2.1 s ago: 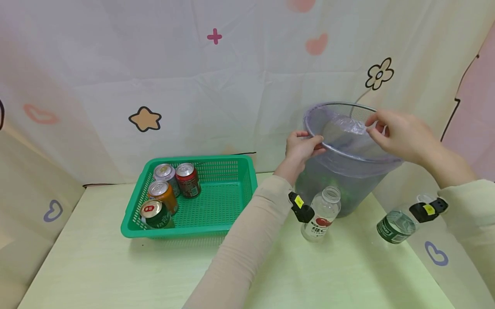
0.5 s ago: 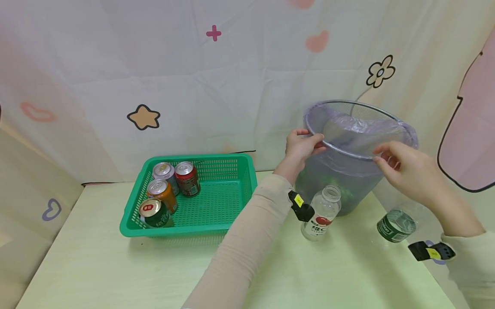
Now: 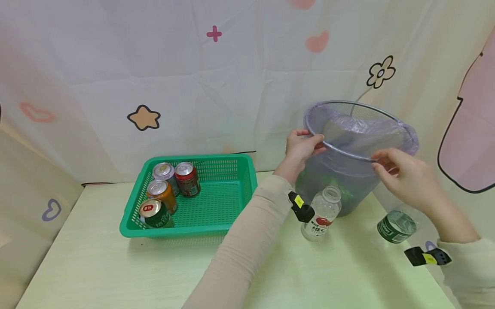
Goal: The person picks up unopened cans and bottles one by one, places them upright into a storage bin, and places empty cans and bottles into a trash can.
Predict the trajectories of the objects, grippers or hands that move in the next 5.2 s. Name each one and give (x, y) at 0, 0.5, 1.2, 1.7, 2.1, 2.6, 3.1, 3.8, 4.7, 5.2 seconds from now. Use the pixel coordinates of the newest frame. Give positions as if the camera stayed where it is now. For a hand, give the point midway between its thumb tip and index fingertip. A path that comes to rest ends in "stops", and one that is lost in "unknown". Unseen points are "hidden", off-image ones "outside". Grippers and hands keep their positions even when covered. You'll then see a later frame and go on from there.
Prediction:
right hand: (366, 162) (359, 171) (360, 179) (356, 189) (350, 193) (343, 197) (334, 201) (327, 202) (320, 202) (320, 202)

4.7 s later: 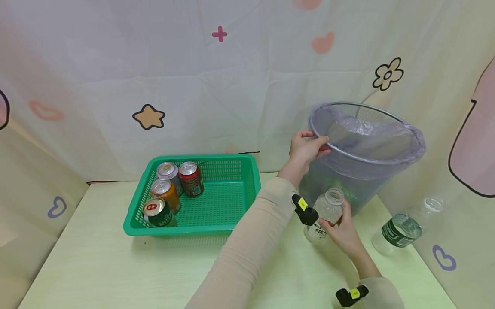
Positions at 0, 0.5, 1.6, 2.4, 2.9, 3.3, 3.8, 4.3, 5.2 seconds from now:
clear bottle with white and red label: (326, 215) (326, 216) (331, 219) (348, 220) (359, 216) (366, 213) (372, 206) (385, 196) (402, 168)
right hand: (324, 204) (324, 204) (329, 207) (344, 208) (352, 203) (359, 199) (364, 192) (375, 181) (390, 152)

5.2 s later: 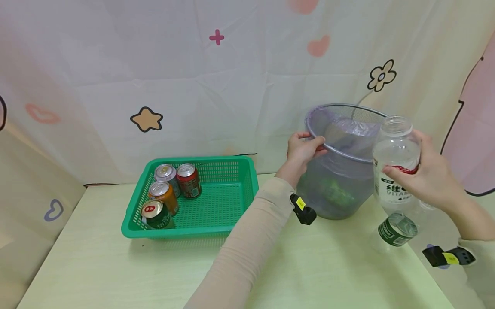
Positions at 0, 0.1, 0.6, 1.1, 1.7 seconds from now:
clear bottle with white and red label: (396, 167) (397, 163) (402, 146) (401, 133) (407, 116)
right hand: (385, 151) (386, 148) (389, 133) (390, 122) (395, 105)

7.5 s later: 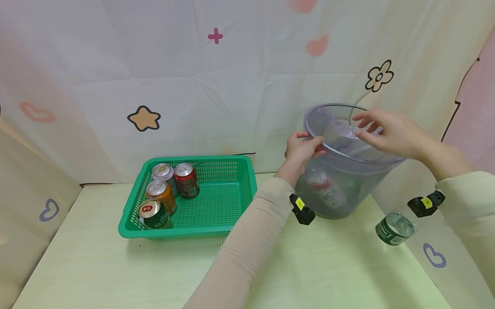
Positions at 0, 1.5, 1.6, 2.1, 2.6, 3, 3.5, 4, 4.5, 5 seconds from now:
right hand: (349, 129) (385, 157) (388, 158) (404, 171) (416, 178) (420, 184) (420, 192) (413, 204) (402, 210) (398, 213)

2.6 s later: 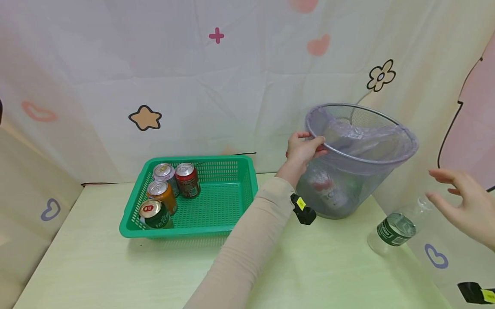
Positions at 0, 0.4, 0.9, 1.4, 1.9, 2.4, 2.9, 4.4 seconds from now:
right hand: (418, 179) (422, 184) (422, 192) (414, 204) (403, 210) (399, 213) (399, 216) (395, 214)

